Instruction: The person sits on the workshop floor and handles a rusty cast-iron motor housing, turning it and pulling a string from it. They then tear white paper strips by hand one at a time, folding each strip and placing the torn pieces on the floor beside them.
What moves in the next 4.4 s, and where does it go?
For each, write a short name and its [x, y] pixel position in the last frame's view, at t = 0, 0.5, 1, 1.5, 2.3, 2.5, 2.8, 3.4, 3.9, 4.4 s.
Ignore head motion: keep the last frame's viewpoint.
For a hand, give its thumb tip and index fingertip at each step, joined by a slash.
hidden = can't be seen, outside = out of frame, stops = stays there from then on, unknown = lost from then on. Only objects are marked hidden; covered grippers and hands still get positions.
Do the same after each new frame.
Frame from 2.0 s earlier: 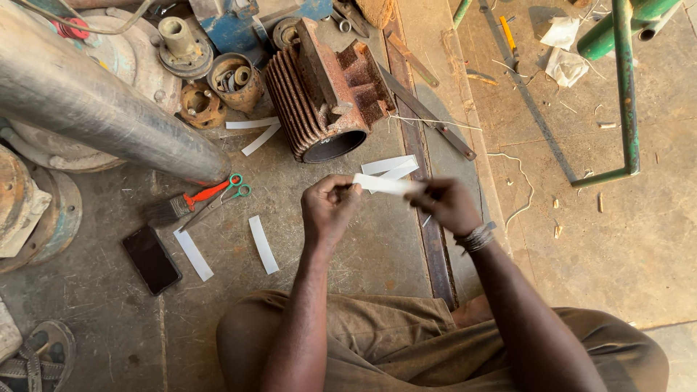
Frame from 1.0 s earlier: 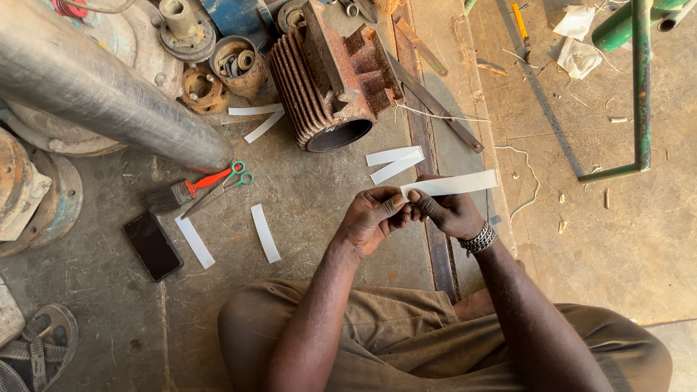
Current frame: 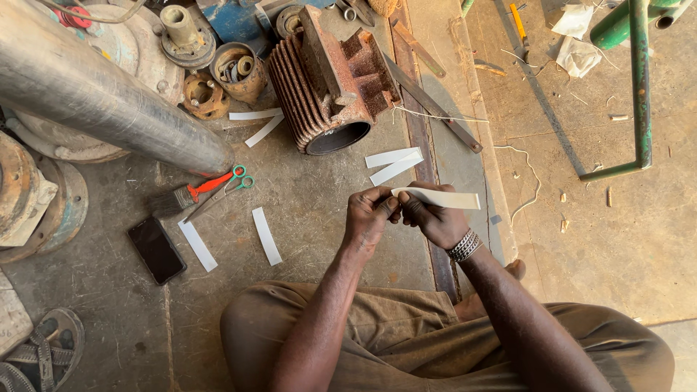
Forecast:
left hand: [400, 197]/[403, 201] [395, 195]/[400, 196] [397, 196]/[400, 197] [389, 192]/[395, 194] [391, 187]/[402, 200] [391, 190]/[399, 206] [384, 188]/[396, 205] [389, 189]/[401, 206] [394, 192]/[401, 210] [396, 192]/[401, 208]

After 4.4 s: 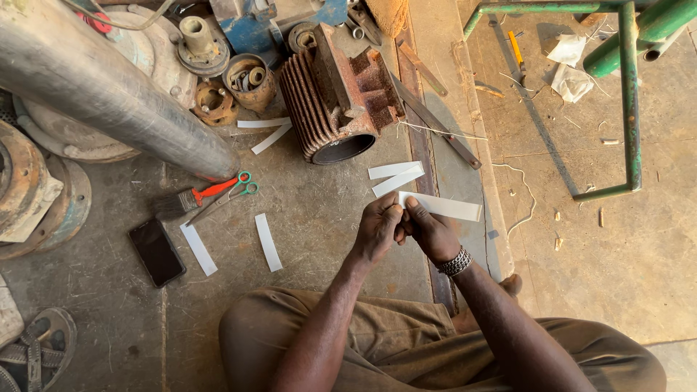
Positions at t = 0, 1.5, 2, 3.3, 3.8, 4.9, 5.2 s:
white paper strip: [439, 206] [399, 185] stops
white paper strip: [268, 242] [398, 211] [439, 196] [445, 208] [442, 211] [426, 229] [425, 229]
left hand: [399, 205]/[402, 221] [384, 203]/[387, 197] [398, 209]/[397, 209] [402, 217]/[403, 215] [399, 214]/[400, 214] [396, 167]/[358, 137] [399, 167]/[362, 135]
right hand: [413, 200]/[404, 218] [389, 220]/[388, 223] [412, 208]/[409, 212] [405, 216]/[405, 221] [403, 215]/[402, 224] [416, 224]/[418, 232] [416, 223]/[419, 234]

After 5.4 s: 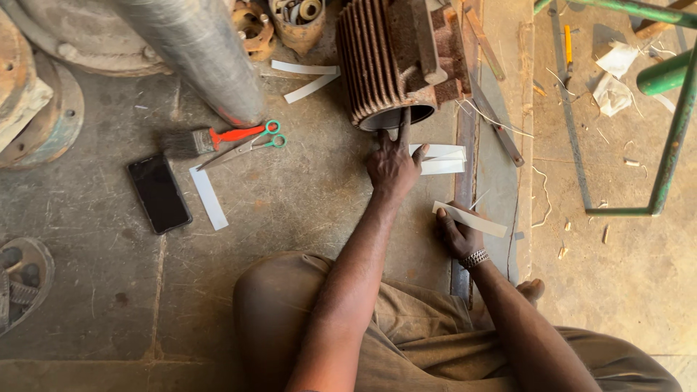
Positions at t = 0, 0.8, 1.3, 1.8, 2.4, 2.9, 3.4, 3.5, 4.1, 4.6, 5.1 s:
white paper strip: [469, 219] [463, 199] [510, 204] [503, 203] [504, 213] [493, 217] [500, 217] [497, 220] [489, 224] [486, 225] [505, 210]
left hand: [430, 147]/[404, 107] [423, 189]/[423, 187] [455, 200]/[456, 201] [449, 201]/[452, 203] [451, 207]/[451, 204] [444, 201]/[445, 204] [444, 200]/[445, 199] [443, 199]/[444, 199] [438, 198]/[440, 199] [437, 199]/[438, 198] [451, 189]/[454, 200]
right hand: [441, 210]/[440, 220] [435, 193]/[429, 203] [470, 201]/[460, 205] [464, 205]/[456, 208] [463, 206]/[456, 214] [460, 202]/[454, 216] [466, 197]/[456, 215] [464, 198]/[454, 214] [458, 199]/[448, 214] [456, 200]/[451, 218] [468, 193]/[450, 206]

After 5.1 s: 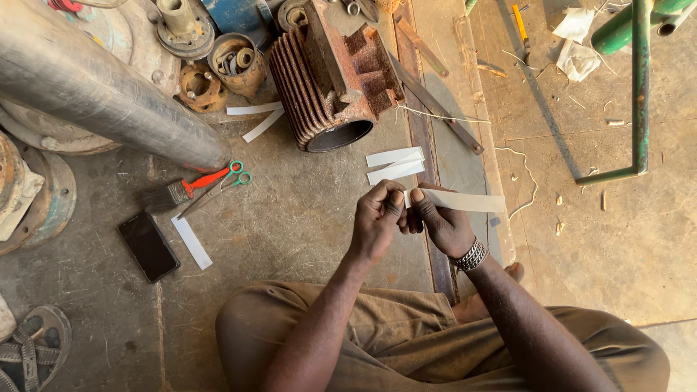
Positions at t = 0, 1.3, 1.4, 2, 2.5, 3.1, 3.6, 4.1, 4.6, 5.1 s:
white paper strip: [455, 201] [440, 205] [437, 208] [444, 198] [431, 191] [443, 178] [453, 191] [454, 195] [447, 204] [455, 196]
left hand: [400, 192]/[407, 201] [396, 201]/[399, 215] [395, 200]/[398, 215] [397, 198]/[401, 213] [406, 197]/[394, 185] [400, 194]/[399, 192] [404, 199]/[407, 200] stops
right hand: [417, 192]/[407, 208] [411, 203]/[401, 221] [409, 206]/[397, 219] [414, 197]/[402, 209] [408, 204]/[403, 203] [422, 191]/[415, 189] [418, 201]/[414, 209] [414, 203]/[414, 204] [408, 202]/[407, 206] [414, 191]/[410, 207]

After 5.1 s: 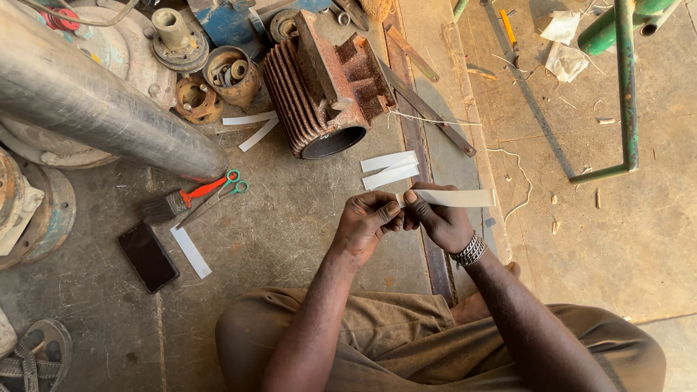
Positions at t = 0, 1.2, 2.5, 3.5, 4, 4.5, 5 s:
white paper strip: [448, 198] [443, 206] [436, 217] [432, 207] [426, 200] [429, 174] [429, 174]
left hand: [398, 205]/[399, 206] [389, 200]/[393, 197] [390, 198]/[394, 202] [386, 204]/[392, 219] [387, 204]/[387, 220] [332, 188]/[324, 188] [315, 209]/[261, 192]
right hand: [407, 194]/[405, 210] [403, 197]/[403, 214] [396, 202]/[394, 217] [404, 208]/[397, 224] [404, 201]/[391, 219] [393, 218]/[402, 229] [387, 214]/[395, 218]

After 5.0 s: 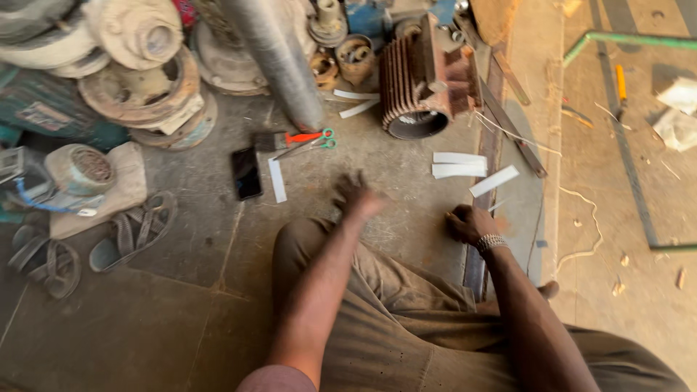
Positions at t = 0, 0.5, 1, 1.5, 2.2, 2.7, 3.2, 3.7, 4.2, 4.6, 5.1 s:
white paper strip: [277, 180] [333, 169] [420, 185] [485, 195] [502, 196] [503, 196] [494, 200] [498, 195] [484, 208] stops
left hand: [384, 187]/[345, 160] [388, 192]/[359, 167] [414, 202]/[398, 189] [452, 197]/[454, 193] [456, 202]/[459, 204] [455, 204]/[458, 205] [456, 203]/[458, 203] [451, 197]/[455, 199] [451, 200]/[455, 202] [450, 201]/[453, 202] [444, 197]/[448, 197]
right hand: [445, 212]/[451, 220] [444, 210]/[450, 215] [466, 212]/[468, 212] [471, 195]/[460, 206] [472, 208]/[468, 204] [463, 202]/[463, 211] [458, 198]/[455, 210] [465, 188]/[460, 207] [458, 189]/[459, 209] stops

